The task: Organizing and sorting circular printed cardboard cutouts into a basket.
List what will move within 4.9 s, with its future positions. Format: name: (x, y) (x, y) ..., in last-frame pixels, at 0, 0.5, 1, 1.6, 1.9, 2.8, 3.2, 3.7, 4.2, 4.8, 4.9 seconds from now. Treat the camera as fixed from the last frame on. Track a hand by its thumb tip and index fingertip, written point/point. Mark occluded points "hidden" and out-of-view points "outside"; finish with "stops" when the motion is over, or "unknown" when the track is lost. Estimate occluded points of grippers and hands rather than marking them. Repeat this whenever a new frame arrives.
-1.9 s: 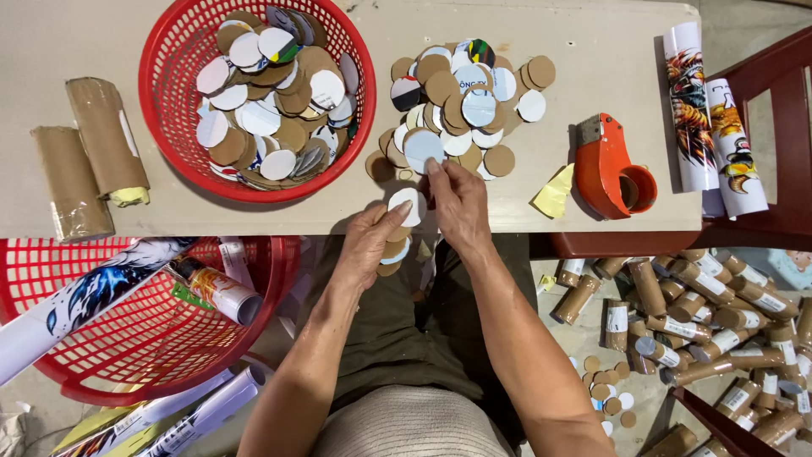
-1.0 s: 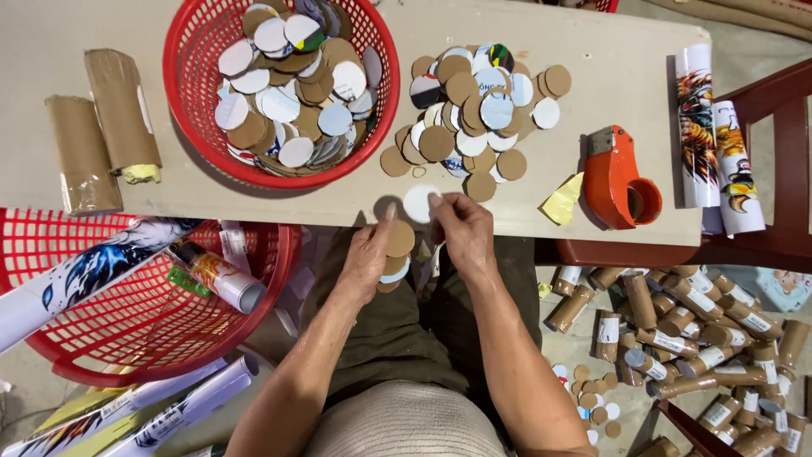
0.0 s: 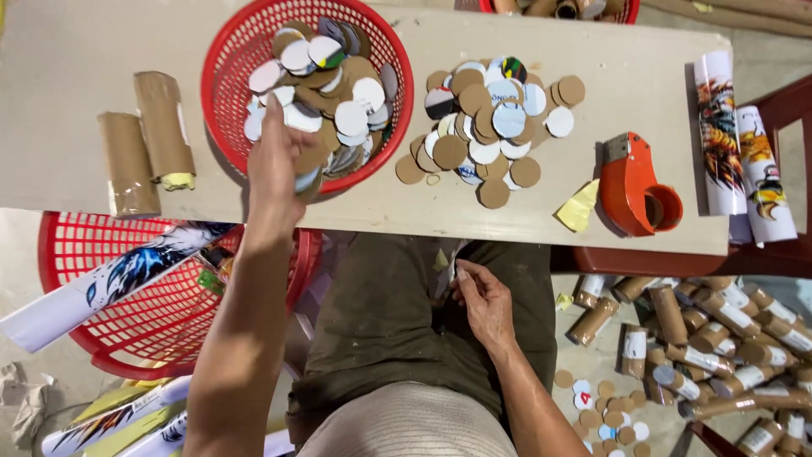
small stack of cardboard discs: (307, 160) (419, 255) (432, 241) (406, 240) (390, 219) (385, 217) hidden hidden hidden hidden hidden
stack of brown and white cardboard discs: hidden hidden hidden hidden hidden hidden hidden (485, 199) (511, 188) (485, 184) (481, 185)
plain brown cardboard disc: hidden (423, 252) (441, 238) (406, 167) (349, 133) stops
left hand: (268, 103)/(311, 140) (413, 250)/(411, 226) (423, 246)/(435, 242) (407, 239)/(409, 233) (396, 225)/(396, 219) (378, 208)/(390, 207) (363, 198)/(359, 173) (423, 206)/(413, 177) (411, 195)/(399, 157) (432, 186)/(426, 184) (436, 193)/(432, 183)
right hand: (462, 274)/(457, 264) (420, 266)/(419, 249) (436, 251)/(443, 232) (406, 174)/(417, 148) (405, 207)/(412, 198) (421, 202)/(427, 186) (437, 214)/(450, 194) (480, 207)/(502, 203) (507, 192)/(530, 188) (481, 187)/(501, 173) (479, 187)/(493, 180)

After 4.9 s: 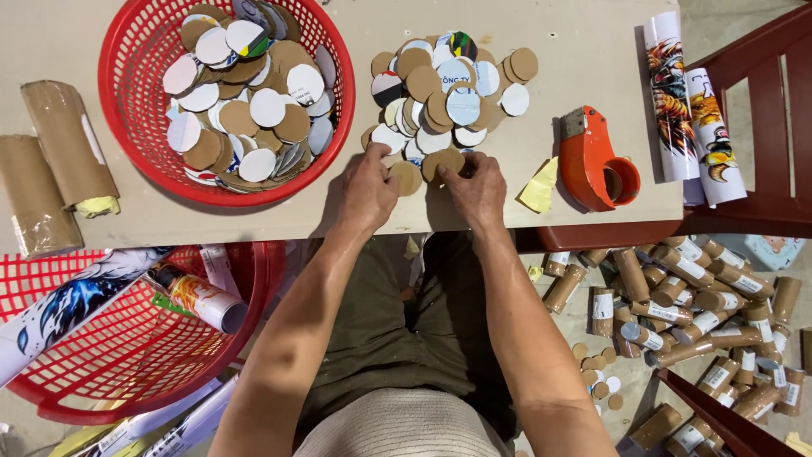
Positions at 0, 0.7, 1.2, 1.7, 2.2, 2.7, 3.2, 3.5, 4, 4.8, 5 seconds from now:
stack of brown and white cardboard discs: (443, 165) (465, 167) (445, 163) (448, 159) (446, 159) (384, 255) (385, 299) (392, 307) (372, 313) (310, 265) (285, 207)
light green printed disc: hidden hidden hidden hidden hidden hidden hidden hidden (378, 336) (314, 271) (305, 212)
left hand: (396, 177)/(390, 166) (404, 195)/(396, 181) (445, 182)/(430, 164) (446, 176)/(439, 138) (450, 174)/(438, 150) (350, 227)/(393, 227) (347, 271)/(387, 264) (361, 286)/(397, 276) (374, 321)/(383, 285) (306, 261)/(323, 230) (295, 199)/(297, 175)
right hand: (440, 168)/(455, 158) (466, 182)/(480, 165) (453, 184)/(470, 150) (428, 214)/(464, 149) (439, 189)/(461, 148) (379, 259)/(392, 224) (379, 296)/(386, 263) (392, 301)/(390, 270) (395, 297)/(384, 261) (338, 134)/(336, 124) (314, 189)/(315, 173)

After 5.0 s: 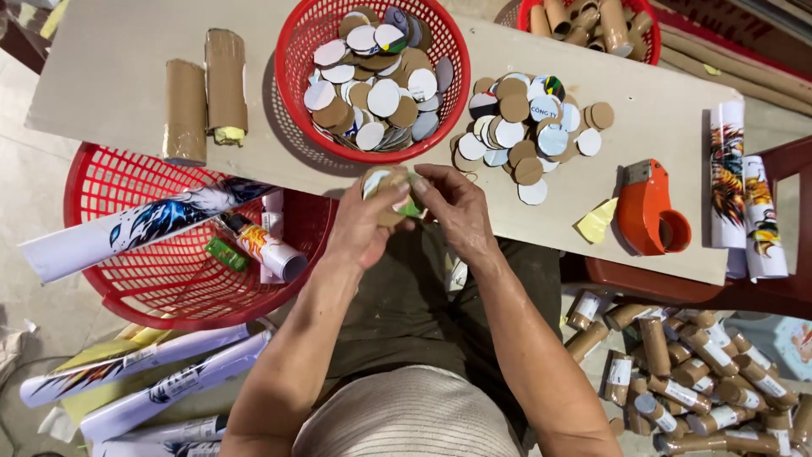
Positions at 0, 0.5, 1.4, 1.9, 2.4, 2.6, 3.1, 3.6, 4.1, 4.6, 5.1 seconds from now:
small red plastic basket of discs: (373, 76) (373, 76) (373, 76) (373, 76) (373, 76) (373, 76) (373, 76) (373, 76) (365, 99) (374, 131) (383, 134)
stack of brown and white cardboard discs: (387, 194) (380, 162) (366, 153) (363, 154) (360, 149) (358, 151) (349, 164) (379, 271) (393, 279) (402, 276) (405, 219)
light green printed disc: (406, 201) (418, 139) (392, 117) hidden hidden hidden hidden hidden hidden hidden hidden
white disc with blue logo: hidden hidden hidden hidden (349, 126) (352, 124) (371, 116) (394, 169) (406, 134) stops
left hand: (402, 187)/(401, 172) (384, 149)/(388, 143) (381, 151)/(376, 146) (366, 146)/(366, 138) (356, 142)/(366, 139) (369, 145)/(367, 138) (358, 149)/(364, 146) (374, 259)/(394, 255) (403, 268)/(411, 268) (410, 267)/(419, 271) (423, 215)/(421, 212)
right hand: (419, 183)/(415, 174) (436, 132)/(427, 143) (394, 154)/(390, 165) (412, 125)/(400, 133) (413, 129)/(407, 138) (396, 148)/(393, 152) (400, 142)/(395, 142) (400, 197)/(408, 212) (406, 162)/(420, 165) (429, 218)/(441, 197) (436, 228)/(431, 228)

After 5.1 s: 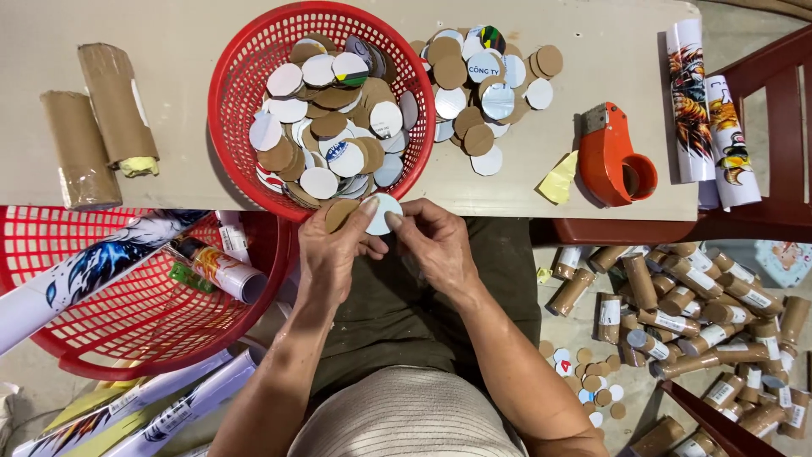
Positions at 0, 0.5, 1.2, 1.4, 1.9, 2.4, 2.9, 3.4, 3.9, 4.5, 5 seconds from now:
stack of brown and white cardboard discs: (354, 215) (314, 158) hidden hidden hidden hidden hidden hidden hidden hidden hidden
stack of mixed printed cardboard discs: hidden hidden (485, 149) (499, 161) (462, 200) (447, 204) (443, 205) (441, 206) (442, 203) (450, 217) (425, 243)
left hand: (372, 207)/(373, 201) (315, 158)/(308, 131) (424, 251)/(422, 231) (434, 233)/(425, 209) (459, 202)/(463, 198) (442, 206)/(447, 200) (438, 206)/(441, 198) (436, 208)/(440, 200) (438, 203)/(441, 195) (426, 187)/(443, 191) (406, 210)/(425, 221)
right hand: (390, 218)/(386, 217) (409, 177)/(406, 161) (471, 154)/(498, 152) (489, 160)/(506, 152) (485, 193)/(482, 177) (476, 178)/(497, 158) (480, 171)/(494, 114) (494, 141)/(531, 109) (485, 141)/(515, 137) (451, 216)/(472, 189) (423, 258)/(437, 219)

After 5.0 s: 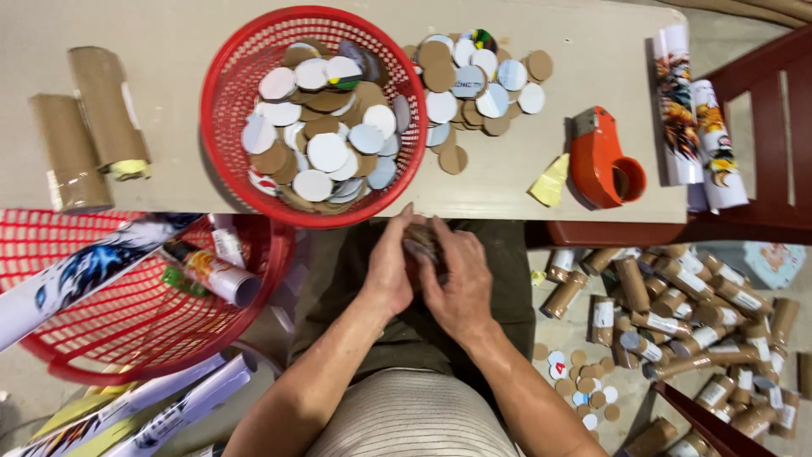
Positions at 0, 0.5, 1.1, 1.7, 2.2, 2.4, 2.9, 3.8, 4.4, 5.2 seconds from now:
stack of mixed printed cardboard discs: (422, 244) (390, 251) (342, 216) (336, 198) (332, 199) (332, 193) (334, 196) (324, 201) (335, 211) hidden
blue patterned disc: hidden hidden hidden hidden hidden (325, 185) (338, 190) (362, 122) stops
dark green striped disc: hidden hidden hidden hidden hidden hidden (325, 205) (349, 182) (340, 129) hidden
left hand: (404, 211)/(422, 222) (397, 242)/(406, 216) (325, 193)/(355, 184) (327, 182)/(345, 163) (320, 177)/(337, 163) (329, 182)/(341, 164) (323, 181)/(341, 167) (331, 183)/(340, 171) (329, 179)/(347, 182) (283, 183)/(297, 158)
right hand: (420, 259)/(434, 220) (409, 276)/(410, 234) (408, 150)/(411, 159) (382, 158)/(380, 161) (374, 158)/(379, 167) (373, 162)/(393, 136) (384, 138)/(389, 148) (356, 187)/(362, 169) (350, 190)/(353, 167) (372, 172)/(365, 158)

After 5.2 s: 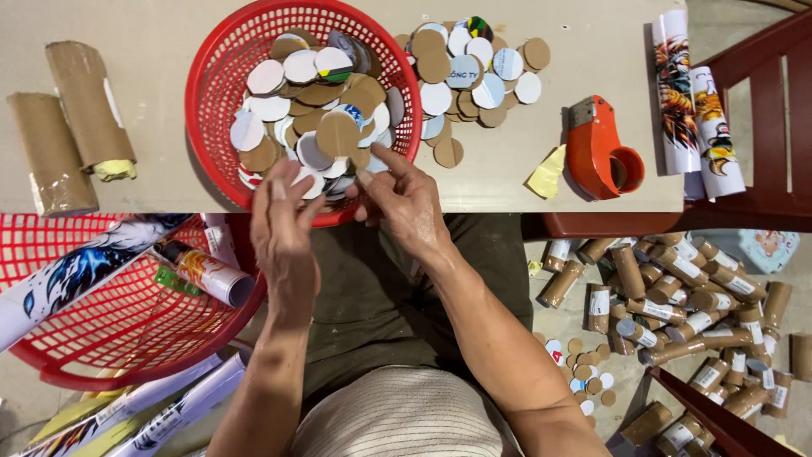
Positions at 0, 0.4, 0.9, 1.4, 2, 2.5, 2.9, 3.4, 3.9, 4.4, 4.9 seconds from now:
thick stack of cardboard discs: hidden hidden hidden (506, 99) (540, 99) (538, 98) (395, 248) (394, 262) (398, 272) (349, 243) (341, 225)
left hand: (273, 188)/(286, 161) (401, 266)/(403, 269) (387, 244)/(395, 253) (390, 246)/(396, 254) (388, 247)/(394, 256) (391, 239)/(403, 246) (364, 220)/(403, 219) (364, 230)/(399, 222) (397, 243)/(405, 245) (349, 226)/(361, 202) (326, 189)/(350, 179)
right hand: (365, 174)/(357, 159) (496, 122)/(509, 111) (451, 89)/(496, 50) (498, 115)/(523, 71) (536, 105)/(560, 86) (529, 104)/(545, 92) (403, 266)/(406, 231) (394, 296)/(399, 237) (412, 263)/(413, 240) (393, 179)/(413, 153) (385, 159)/(381, 166)

